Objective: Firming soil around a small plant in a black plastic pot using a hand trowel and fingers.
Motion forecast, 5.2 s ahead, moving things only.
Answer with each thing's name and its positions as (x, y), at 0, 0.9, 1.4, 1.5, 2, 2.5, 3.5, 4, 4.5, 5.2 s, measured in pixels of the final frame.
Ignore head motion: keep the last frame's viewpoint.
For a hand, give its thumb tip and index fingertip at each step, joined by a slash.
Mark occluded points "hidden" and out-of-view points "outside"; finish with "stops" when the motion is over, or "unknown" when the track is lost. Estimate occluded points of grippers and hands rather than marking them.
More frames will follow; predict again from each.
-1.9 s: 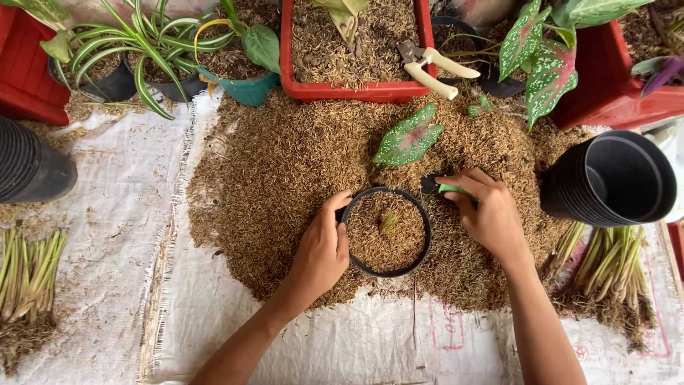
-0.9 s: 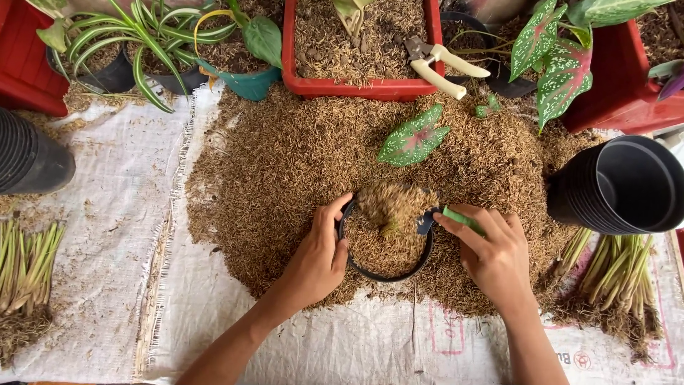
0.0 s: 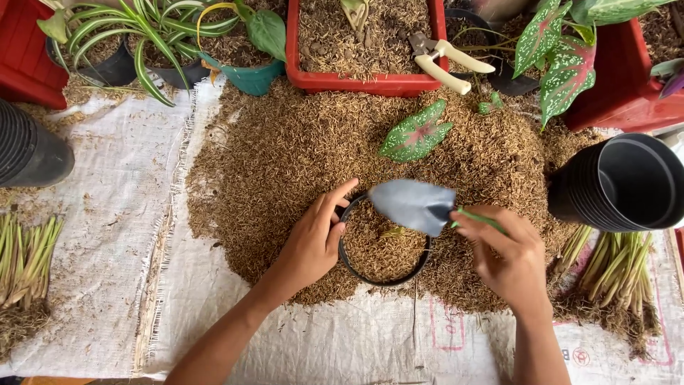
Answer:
hand trowel with green handle: (430, 209) (441, 200) (441, 195) (425, 187) (416, 186) (424, 187) (429, 203) (433, 201) (470, 206) (429, 185)
left hand: (337, 224)/(351, 178) (340, 241)/(353, 180) (338, 236)/(346, 180) (337, 236)/(343, 181) (349, 252)/(356, 181) (353, 248)/(349, 183) (344, 241)/(363, 185) (350, 243)/(355, 185) (344, 235)/(346, 176) (338, 239)/(359, 188)
right hand: (471, 229)/(453, 225) (489, 222)/(465, 214) (477, 216)/(453, 207) (451, 205)/(433, 200) (433, 202)/(425, 196) (443, 205)/(434, 196) (475, 227)/(451, 220) (487, 224)/(456, 209) (509, 221)/(487, 208) (445, 196)/(438, 188)

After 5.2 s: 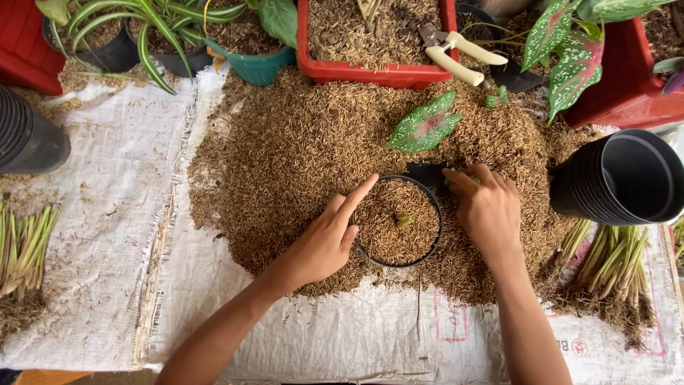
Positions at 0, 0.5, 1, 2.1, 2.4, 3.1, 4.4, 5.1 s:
hand trowel with green handle: (437, 176) (446, 176) (454, 189) (437, 198) (433, 203) (433, 209) (428, 216) (432, 213)
left hand: (349, 228)/(372, 176) (351, 236)/(371, 181) (351, 240)/(372, 171) (350, 231)/(369, 173) (358, 219)/(360, 160) (350, 224)/(361, 166) (351, 227)/(360, 167) (356, 229)/(366, 172)
right hand: (454, 188)/(446, 179) (469, 190)/(461, 178) (503, 218)/(476, 203) (485, 229)/(458, 209) (482, 227)/(454, 214) (465, 221)/(472, 206) (472, 221)/(463, 212) (470, 220)/(469, 213)

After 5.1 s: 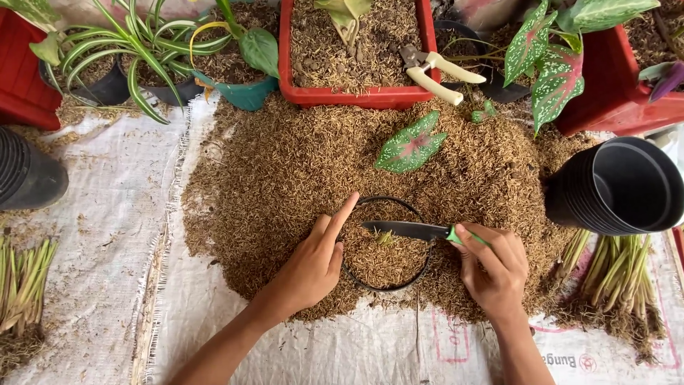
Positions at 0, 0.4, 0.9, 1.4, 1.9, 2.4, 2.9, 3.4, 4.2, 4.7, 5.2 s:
left hand: (345, 252)/(351, 195) (345, 258)/(356, 203) (342, 243)/(342, 187) (341, 249)/(348, 190) (339, 254)/(352, 194) (337, 262)/(348, 197) (343, 249)/(336, 184) (337, 244)/(345, 185) (340, 243)/(336, 185) (346, 242)/(339, 186) (385, 296)/(361, 204)
right hand: (462, 237)/(459, 230) (459, 238)/(464, 231) (458, 236)/(461, 230) (458, 237)/(459, 230) (455, 238)/(460, 230) (447, 244)/(452, 235) (454, 240)/(452, 232) (457, 238)/(451, 230) (456, 243)/(452, 235) (462, 235)/(456, 229) (466, 238)/(458, 229)

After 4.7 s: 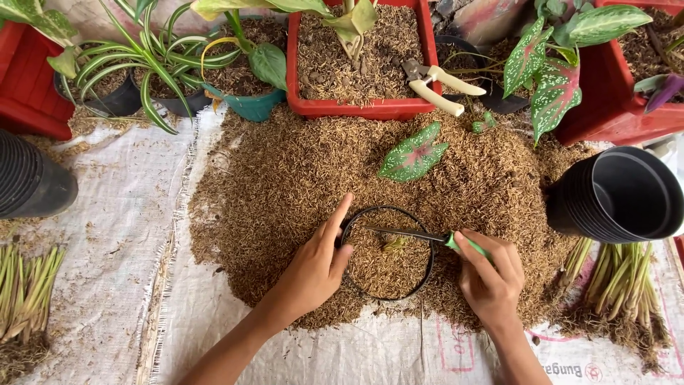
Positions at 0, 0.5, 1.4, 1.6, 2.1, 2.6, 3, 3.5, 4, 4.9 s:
left hand: (352, 249)/(344, 195) (390, 304)/(365, 213) (379, 308)/(359, 208) (380, 298)/(362, 208) (379, 300)/(361, 207) (371, 283)/(357, 203) (372, 283)/(364, 208) (380, 295)/(360, 209) (352, 273)/(358, 208) (373, 288)/(353, 199)

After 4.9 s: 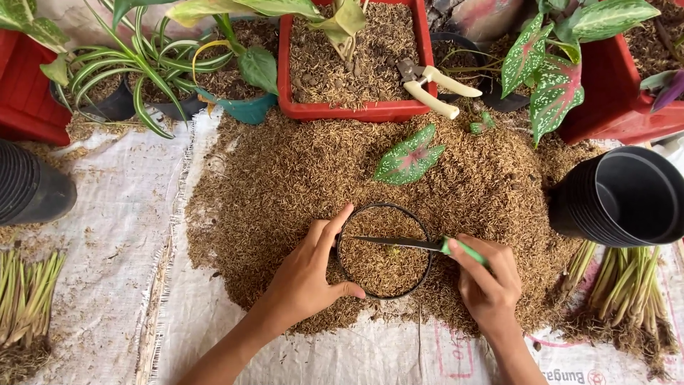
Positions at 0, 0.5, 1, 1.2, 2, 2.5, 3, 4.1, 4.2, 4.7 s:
left hand: (367, 295)/(346, 205) (349, 274)/(346, 205) (365, 298)/(347, 210) (351, 281)/(346, 207) (351, 277)/(339, 203) (365, 292)/(353, 215) (346, 280)/(345, 216) (351, 281)/(344, 209) (342, 269)/(339, 206) (364, 295)/(340, 206)

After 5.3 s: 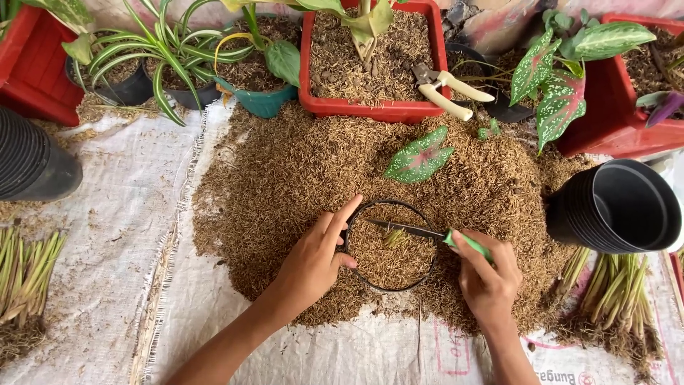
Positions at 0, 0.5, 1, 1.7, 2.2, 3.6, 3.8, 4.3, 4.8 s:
hand trowel with green handle: (430, 234) (486, 216) (426, 231) (427, 226) (466, 209) (433, 208) (430, 206) (433, 202) (445, 222)
left hand: (347, 256)/(356, 200) (371, 288)/(360, 204) (359, 271)/(352, 194) (357, 266)/(356, 196) (355, 262)/(353, 212) (359, 267)/(350, 223) (356, 267)/(350, 223) (356, 267)/(349, 224) (340, 256)/(348, 222)
right hand: (466, 243)/(459, 235) (515, 242)/(523, 225) (459, 240)/(451, 232) (461, 235)/(455, 230) (499, 236)/(499, 219) (453, 218)/(453, 213) (451, 217)/(450, 209) (460, 214)/(454, 207) (482, 231)/(471, 222)

